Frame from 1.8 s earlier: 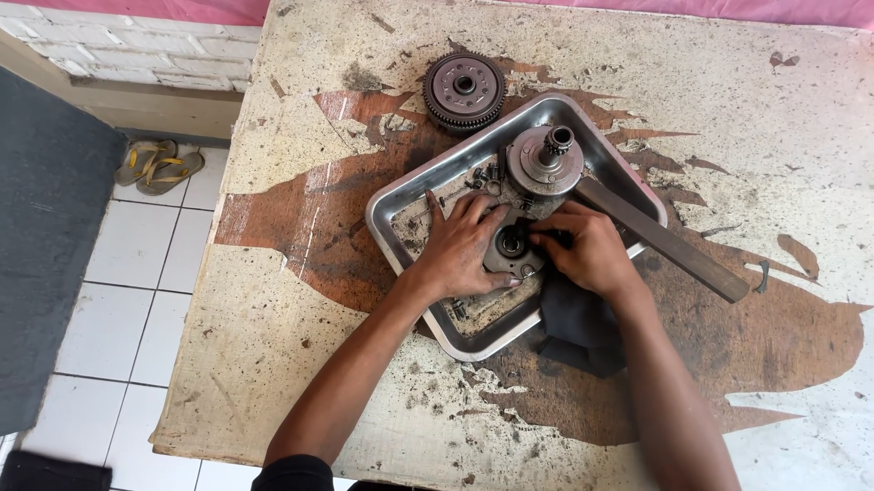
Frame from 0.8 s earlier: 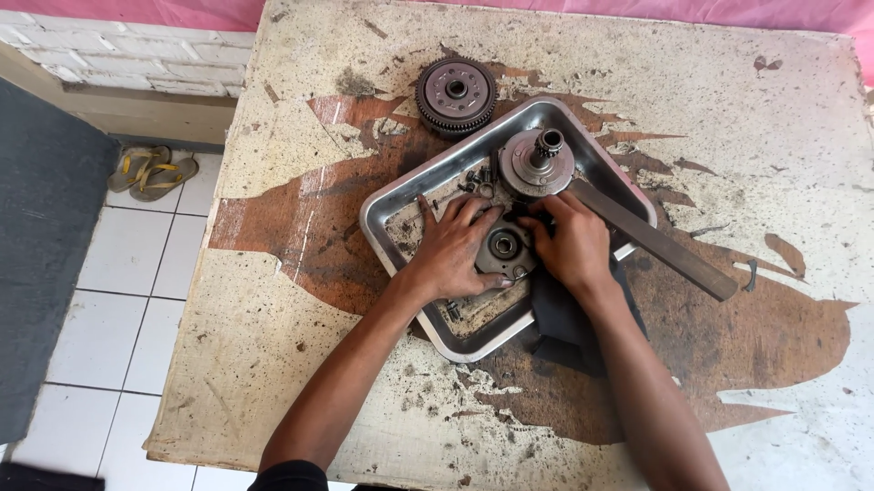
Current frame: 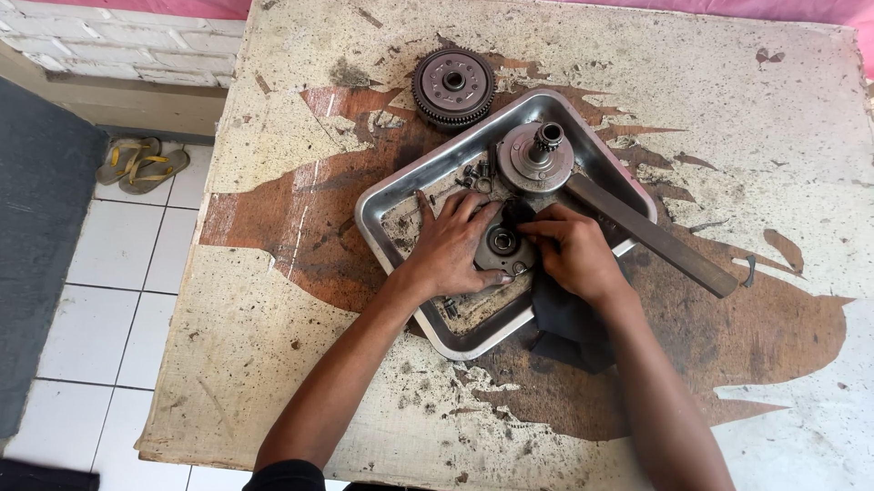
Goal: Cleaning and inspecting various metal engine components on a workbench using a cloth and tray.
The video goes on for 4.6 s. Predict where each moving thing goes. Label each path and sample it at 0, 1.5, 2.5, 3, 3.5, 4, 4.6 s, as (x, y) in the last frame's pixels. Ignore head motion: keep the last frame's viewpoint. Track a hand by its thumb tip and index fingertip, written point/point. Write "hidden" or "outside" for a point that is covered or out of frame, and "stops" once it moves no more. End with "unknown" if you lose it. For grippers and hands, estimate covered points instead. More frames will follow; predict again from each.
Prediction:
right hand: (535, 244)/(522, 236) (531, 216)/(530, 208) (561, 231)/(558, 212) (543, 266)/(531, 256) (538, 275)/(515, 262) (525, 269)/(517, 264) (531, 258)/(523, 252)

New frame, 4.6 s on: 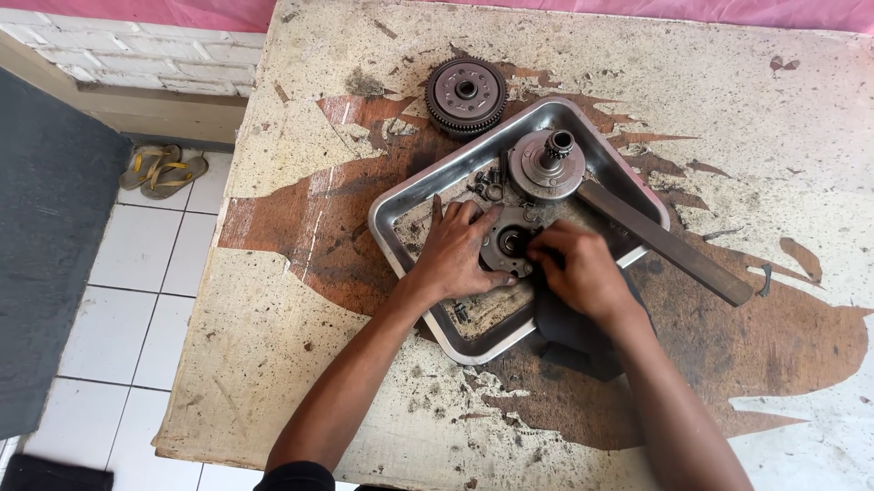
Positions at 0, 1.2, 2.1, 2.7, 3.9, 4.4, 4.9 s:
right hand: (539, 264)/(531, 258) (544, 224)/(540, 221) (549, 228)/(546, 225) (547, 262)/(539, 260) (529, 262)/(514, 261) (530, 252)/(509, 245) (559, 251)/(527, 243)

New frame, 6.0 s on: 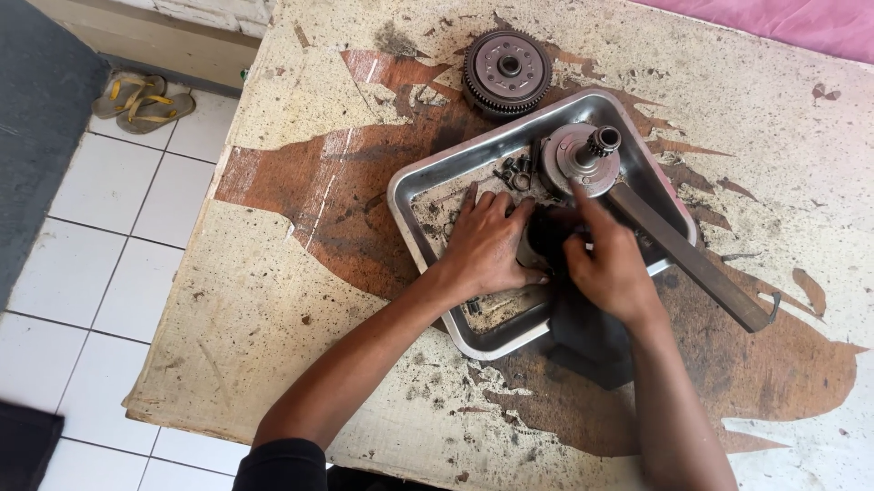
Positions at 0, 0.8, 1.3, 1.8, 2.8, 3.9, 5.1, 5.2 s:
black cloth: (584, 322) (586, 340) (580, 336) (585, 332) (588, 343) (587, 323) stops
left hand: (528, 275)/(527, 203) (532, 261)/(533, 209) (537, 270)/(534, 208) (543, 277)/(534, 205) (539, 274)/(532, 205) (533, 272)/(535, 207) (533, 274)/(529, 170) (533, 274)/(531, 169)
right hand: (572, 249)/(569, 180) (517, 222)/(533, 208) (533, 222)/(536, 203) (559, 234)/(560, 211) (563, 264)/(565, 246) (566, 209)/(566, 200) (567, 216)/(550, 198) (553, 230)/(537, 211)

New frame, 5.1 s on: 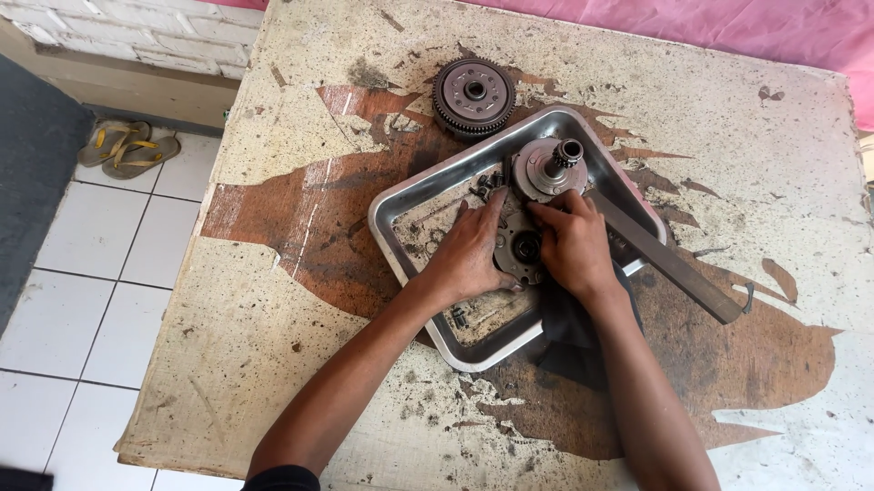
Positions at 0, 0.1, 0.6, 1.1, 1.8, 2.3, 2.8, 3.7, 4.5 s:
black cloth: (571, 327) (568, 332) (569, 328) (565, 330) (571, 320) (567, 325) (564, 320) (564, 324) (594, 322)
left hand: (516, 285)/(503, 187) (516, 286)/(505, 186) (510, 285)/(502, 177) (501, 281)/(493, 173) (503, 278)/(493, 174) (507, 279)/(489, 174) (507, 280)/(492, 174) (508, 279)/(493, 173) (513, 283)/(509, 181)
right hand: (543, 228)/(526, 212) (531, 242)/(515, 225) (531, 248)/(506, 231) (528, 258)/(496, 247) (544, 219)/(530, 201) (522, 226)/(504, 220) (527, 225)/(524, 205) (519, 234)/(512, 226) (587, 227)/(580, 217)

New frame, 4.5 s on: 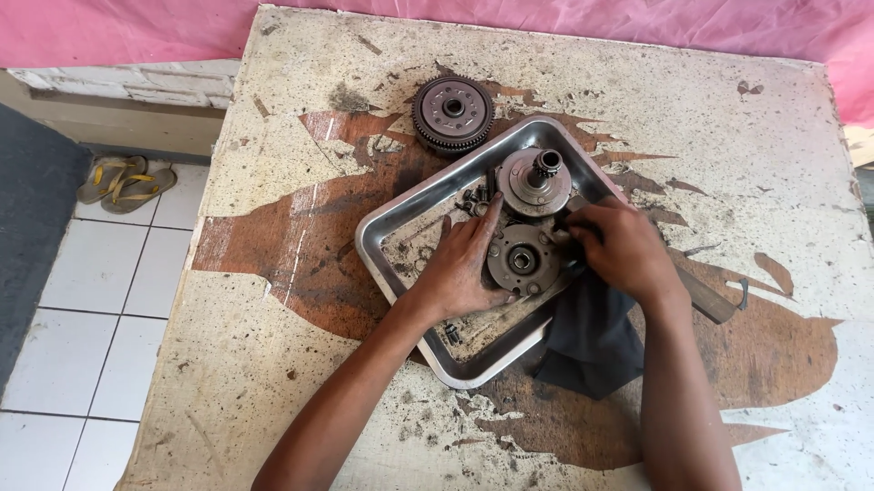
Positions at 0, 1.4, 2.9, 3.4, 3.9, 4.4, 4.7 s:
black cloth: (591, 331) (582, 339) (584, 347) (587, 346) (586, 342) (581, 355) (582, 345)
right hand: (577, 237)/(570, 227) (554, 259)/(547, 249) (551, 290)/(539, 282) (561, 282)/(551, 275) (569, 268)/(558, 256) (539, 292)/(526, 283) (561, 264)/(556, 255)

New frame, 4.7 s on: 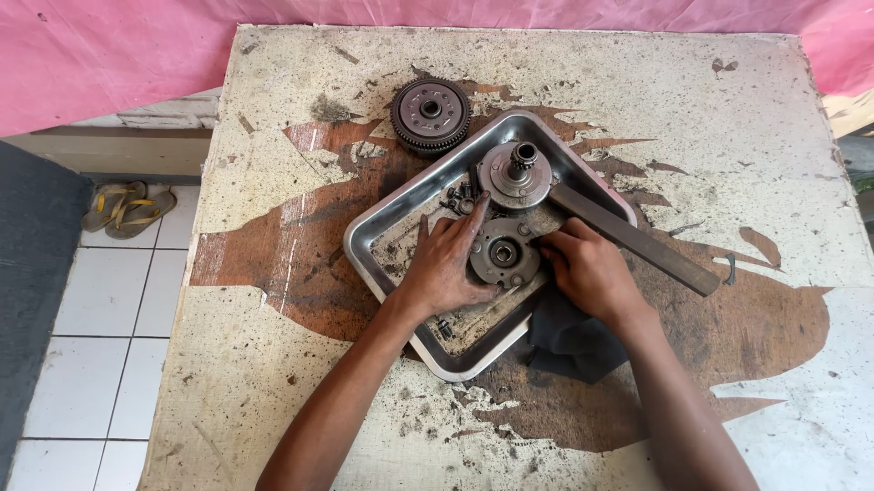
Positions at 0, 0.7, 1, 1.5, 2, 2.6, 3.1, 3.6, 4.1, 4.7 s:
right hand: (548, 253)/(543, 245) (572, 267)/(560, 260) (545, 271)/(534, 268) (549, 255)/(543, 248) (552, 255)/(538, 243) (538, 276)/(530, 276) (552, 256)/(538, 244) (547, 272)/(530, 265) (551, 245)/(538, 234) (541, 273)/(528, 271)

